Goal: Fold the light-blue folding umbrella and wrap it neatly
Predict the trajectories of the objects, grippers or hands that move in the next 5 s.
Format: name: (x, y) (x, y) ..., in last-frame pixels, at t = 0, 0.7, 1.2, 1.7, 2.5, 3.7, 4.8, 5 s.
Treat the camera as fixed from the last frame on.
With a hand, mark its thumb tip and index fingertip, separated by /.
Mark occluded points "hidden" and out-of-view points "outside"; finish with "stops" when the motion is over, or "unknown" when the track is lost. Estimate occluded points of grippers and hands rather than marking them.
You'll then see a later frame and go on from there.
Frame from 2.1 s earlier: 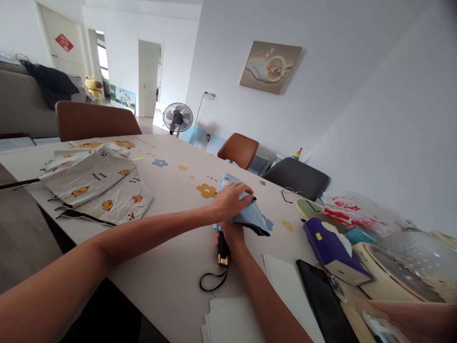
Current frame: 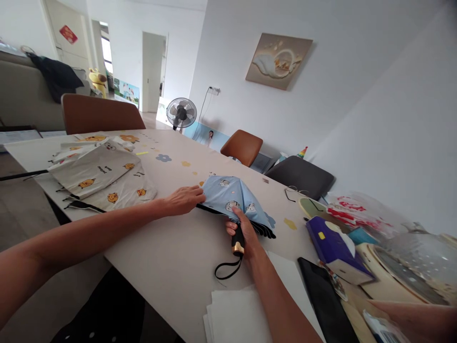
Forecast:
light-blue folding umbrella: (236, 205) (227, 204) (226, 205) (231, 201) (234, 204) (229, 198) (232, 204) (230, 203)
left hand: (196, 200)/(201, 205) (211, 171)/(209, 171) (208, 174)/(206, 179) (206, 174)/(207, 171) unknown
right hand: (233, 205)/(233, 212) (227, 214)/(229, 222) (226, 213)/(229, 223) (226, 210)/(228, 218) (215, 215)/(217, 226) (218, 211)/(210, 207) (224, 203)/(219, 206) (225, 202)/(216, 204)

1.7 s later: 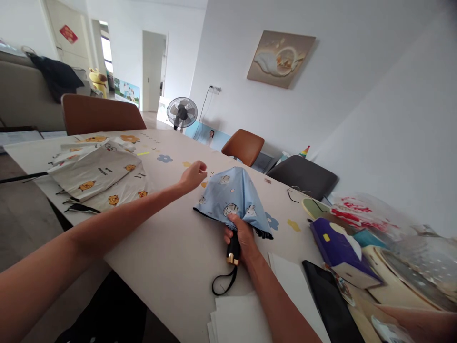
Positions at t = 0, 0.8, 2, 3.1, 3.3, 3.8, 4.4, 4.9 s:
light-blue folding umbrella: (234, 204) (237, 207) (232, 200) (235, 207) (233, 206) (235, 206) (238, 209) (246, 210)
right hand: (229, 213)/(231, 221) (218, 218)/(220, 230) (222, 214)/(213, 210) (227, 206)/(221, 209) (228, 205)/(218, 207) (223, 211)/(224, 203) (224, 211)/(219, 216) (223, 213)/(226, 216)

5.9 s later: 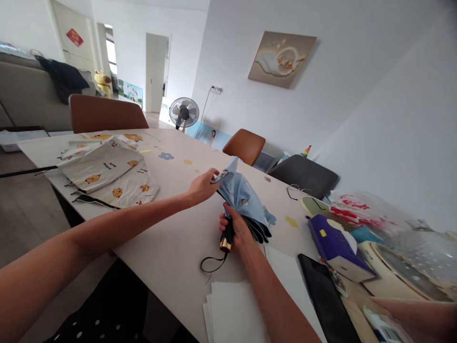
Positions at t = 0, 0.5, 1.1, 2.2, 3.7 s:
light-blue folding umbrella: (239, 200) (232, 199) (231, 198) (229, 197) (232, 199)
left hand: (219, 184)/(220, 178) (198, 195)/(201, 190) (211, 176)/(209, 180) (206, 177)/(205, 177) (230, 217)/(224, 213)

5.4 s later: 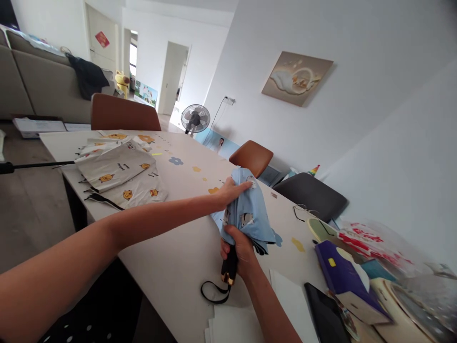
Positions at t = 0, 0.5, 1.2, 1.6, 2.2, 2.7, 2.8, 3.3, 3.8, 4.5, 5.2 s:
light-blue folding umbrella: (241, 214) (236, 215) (236, 216) (235, 214) (248, 209) (228, 215) (226, 214) (231, 217) (235, 221) (263, 228) (256, 223)
left hand: (252, 183)/(245, 183) (239, 174)/(234, 173) (240, 172)/(235, 171) (235, 169)/(231, 176) (231, 191)/(235, 210) (227, 191)/(230, 194) (227, 191)/(230, 196) (232, 191)/(233, 199) (236, 182)/(235, 186) (255, 216)/(250, 223) (260, 228)/(270, 221)
right hand: (225, 226)/(227, 238) (222, 229)/(219, 237) (223, 226)/(219, 226) (222, 226)/(223, 234) (235, 216)/(232, 225) (212, 225)/(214, 237) (212, 226)/(211, 234) (217, 225)/(214, 225) (220, 223)/(218, 229) (243, 220)/(239, 227) (230, 223)/(230, 230)

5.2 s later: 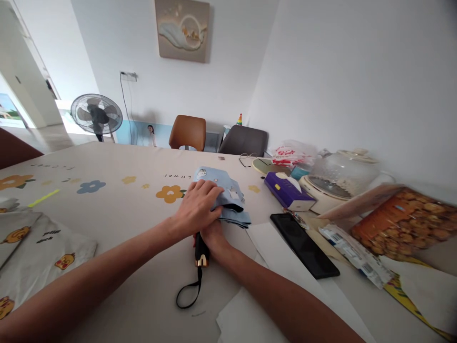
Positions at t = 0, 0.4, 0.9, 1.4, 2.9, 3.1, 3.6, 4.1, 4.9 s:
left hand: (219, 205)/(224, 193) (190, 172)/(203, 163) (186, 180)/(191, 189) (186, 184)/(191, 175) (195, 213)/(207, 203) (197, 209)/(205, 209) (200, 210)/(200, 209) (202, 212)/(198, 209) (196, 203)/(201, 203)
right hand: (192, 218)/(195, 226) (189, 217)/(194, 222) (192, 215)/(197, 219) (188, 218)/(194, 223) (198, 216)/(199, 220) (198, 215)/(200, 217) (198, 211)/(200, 214) (199, 212)/(198, 217) (201, 211)/(204, 215)

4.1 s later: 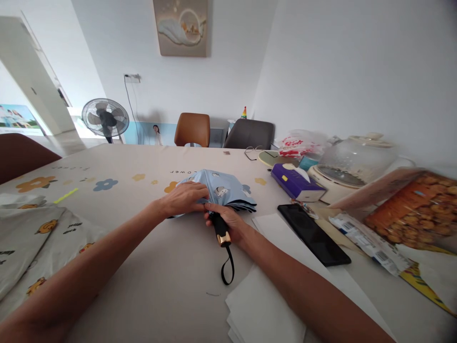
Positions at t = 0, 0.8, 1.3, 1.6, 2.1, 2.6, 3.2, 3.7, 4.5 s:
light-blue folding umbrella: (216, 194) (215, 194) (202, 199) (202, 199) (224, 191) (210, 194) (205, 193) (207, 193) (201, 196)
left hand: (209, 204)/(205, 202) (203, 196)/(207, 195) (178, 170)/(181, 179) (176, 171)/(175, 174) (211, 182)/(206, 173) unknown
right hand: (206, 204)/(205, 209) (208, 203)/(211, 206) (205, 210)/(212, 216) (205, 208)/(212, 214) (204, 205)/(208, 211) (195, 222)/(202, 228) (188, 223)/(185, 220) (194, 221)/(188, 220) (193, 213)/(192, 211)

